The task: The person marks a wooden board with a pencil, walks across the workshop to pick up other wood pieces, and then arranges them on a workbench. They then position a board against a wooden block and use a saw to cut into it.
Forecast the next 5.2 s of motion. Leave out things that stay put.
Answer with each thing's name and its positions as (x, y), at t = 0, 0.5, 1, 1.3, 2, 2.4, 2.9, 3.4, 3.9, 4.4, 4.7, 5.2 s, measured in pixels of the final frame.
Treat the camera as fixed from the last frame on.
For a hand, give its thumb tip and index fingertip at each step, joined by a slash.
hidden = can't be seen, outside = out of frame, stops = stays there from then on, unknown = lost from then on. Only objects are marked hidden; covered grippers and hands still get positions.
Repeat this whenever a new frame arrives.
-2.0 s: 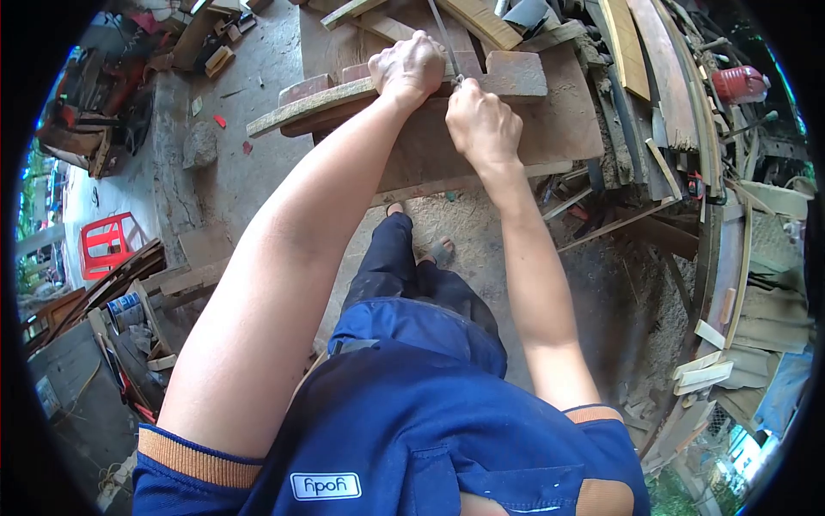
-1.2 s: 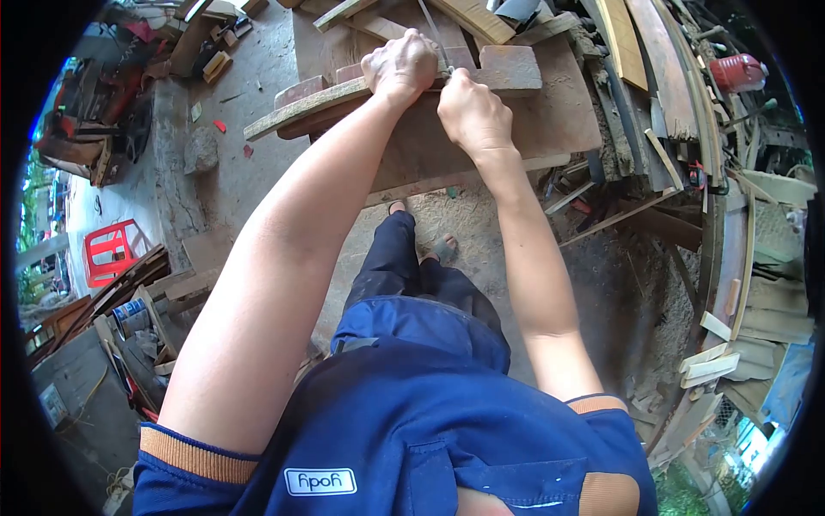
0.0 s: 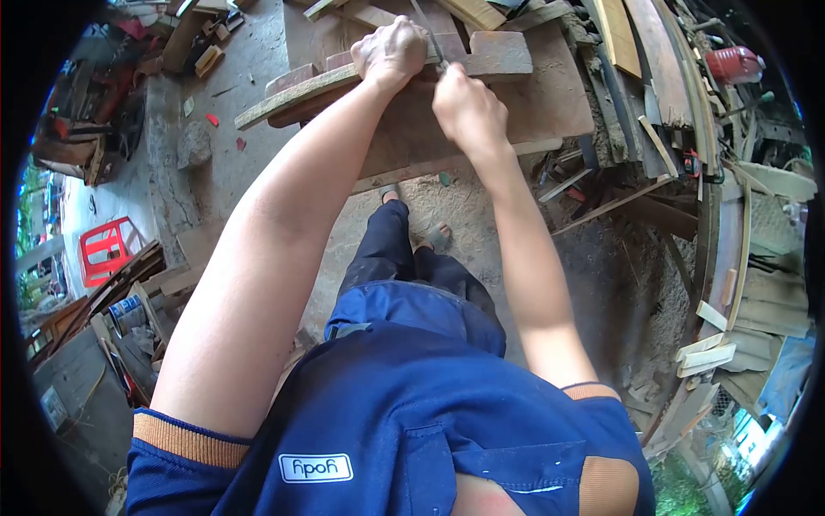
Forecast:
hand saw with wrapped handle: (437, 48) (431, 35) (440, 56) (434, 40) (449, 84) (450, 90) (437, 46) (436, 43) (441, 58) (439, 52) (438, 49) (446, 69)
right hand: (453, 82)/(457, 87) (446, 69)/(451, 74) (454, 96)/(459, 101) (447, 78)/(453, 83) (463, 128)/(465, 129) (459, 132)/(465, 136) (450, 77)/(454, 83) (449, 81)/(454, 84) (455, 97)/(461, 100) unknown

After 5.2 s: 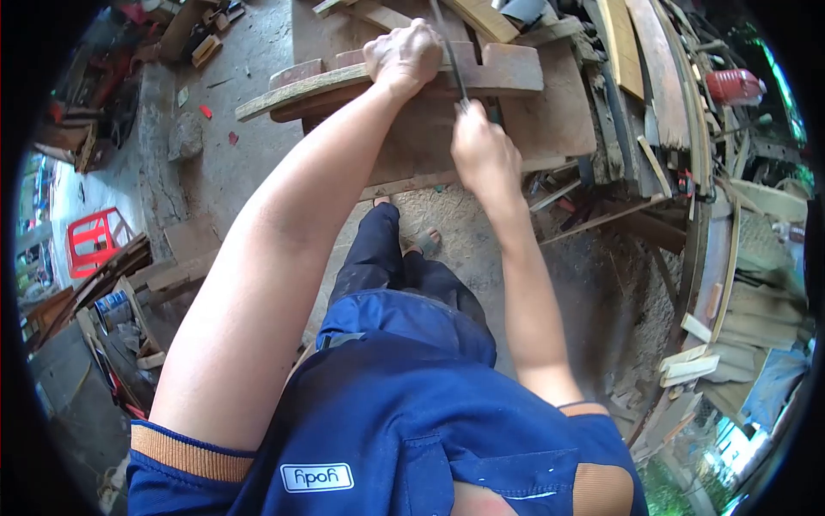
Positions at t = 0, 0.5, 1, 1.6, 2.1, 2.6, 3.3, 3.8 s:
hand saw with wrapped handle: (460, 83) (464, 102) (455, 63) (455, 65) (460, 86) (463, 94) (456, 102) (456, 102)
right hand: (467, 118)/(471, 120) (466, 138)/(472, 145) (464, 96)/(468, 102) (465, 99)/(467, 103) (465, 117)/(469, 121) (470, 132)/(476, 140) (525, 198)/(523, 183) (490, 268)/(496, 261)

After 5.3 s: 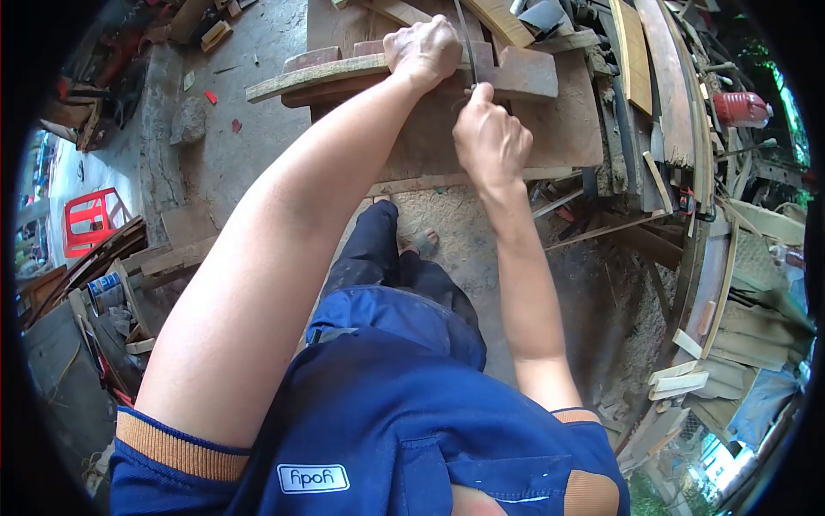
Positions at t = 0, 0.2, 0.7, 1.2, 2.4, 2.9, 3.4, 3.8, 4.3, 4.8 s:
hand saw with wrapped handle: (472, 68) (476, 70) (477, 73) (483, 107) (483, 100) (482, 107) (478, 73) (478, 79) (477, 61) (477, 66)
left hand: (443, 41)/(438, 41) (447, 38)/(441, 40) (448, 35)/(441, 36) (450, 30)/(438, 34) stops
right hand: (478, 104)/(484, 105) (483, 108)/(489, 112) (483, 111)/(487, 112) (485, 133)/(490, 133) (487, 133)/(490, 130) (485, 158)/(487, 155) (482, 110)/(486, 109) (484, 117)/(486, 114) (482, 97)/(486, 95) (486, 109)/(488, 106)

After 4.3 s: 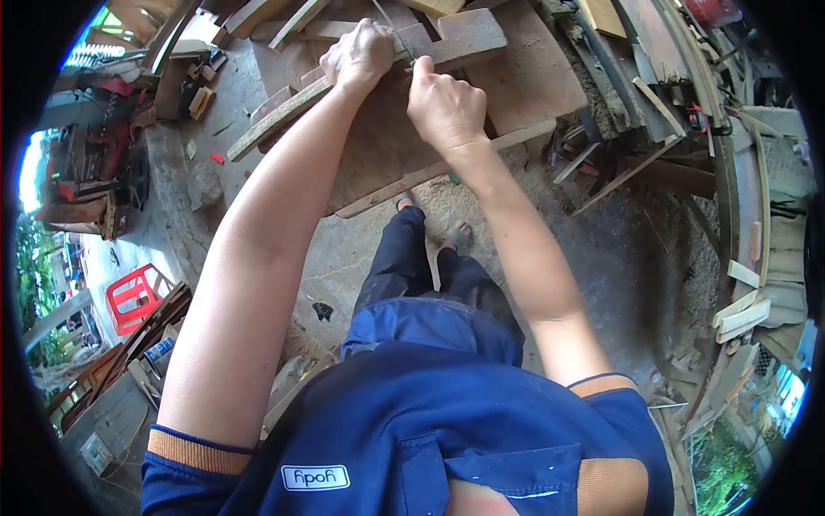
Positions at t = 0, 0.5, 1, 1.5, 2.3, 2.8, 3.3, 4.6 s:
hand saw with wrapped handle: (407, 50) (409, 55) (420, 71) (430, 90) (436, 88) (425, 66) (407, 41) (406, 37)
right hand: (426, 82)/(431, 79) (435, 92)/(438, 88) (438, 108)/(443, 102) (446, 119)/(448, 110) (457, 123)/(461, 119) (444, 105)/(449, 98) (431, 70)/(433, 66) (431, 68)/(435, 63)

